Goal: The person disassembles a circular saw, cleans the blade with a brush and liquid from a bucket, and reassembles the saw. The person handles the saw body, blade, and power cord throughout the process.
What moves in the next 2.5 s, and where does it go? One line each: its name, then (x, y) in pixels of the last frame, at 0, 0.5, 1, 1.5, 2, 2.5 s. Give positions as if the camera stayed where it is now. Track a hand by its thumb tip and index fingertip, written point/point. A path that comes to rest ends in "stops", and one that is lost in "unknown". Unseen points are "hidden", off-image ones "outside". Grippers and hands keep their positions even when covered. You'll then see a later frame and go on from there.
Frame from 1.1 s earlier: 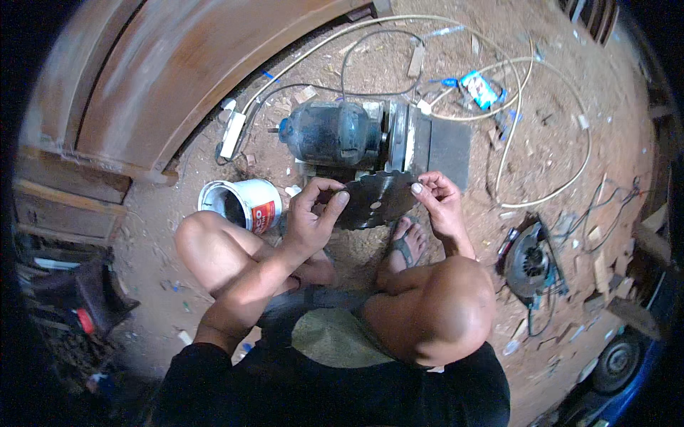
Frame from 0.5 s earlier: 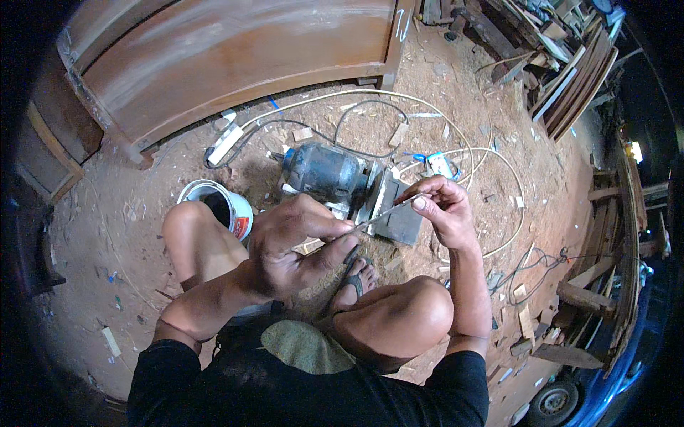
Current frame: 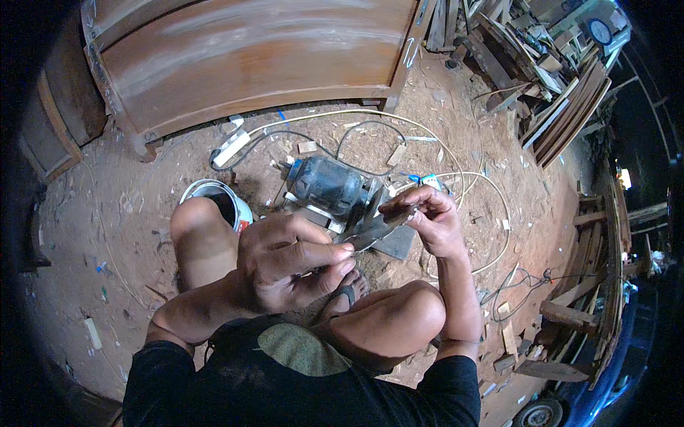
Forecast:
dark toothed circular saw blade: (376, 228) (363, 244) (372, 239) (374, 223) (361, 247) (342, 256)
left hand: (345, 267)/(344, 254) (344, 294)/(351, 280) (351, 279)/(353, 267) (331, 222)/(324, 212) (335, 229)/(331, 225) (324, 234)/(322, 233)
right hand: (403, 217)/(403, 205) (401, 224)/(397, 210) (405, 229)/(399, 212) (415, 220)/(416, 212) (384, 237)/(383, 233) (362, 246)/(360, 245)

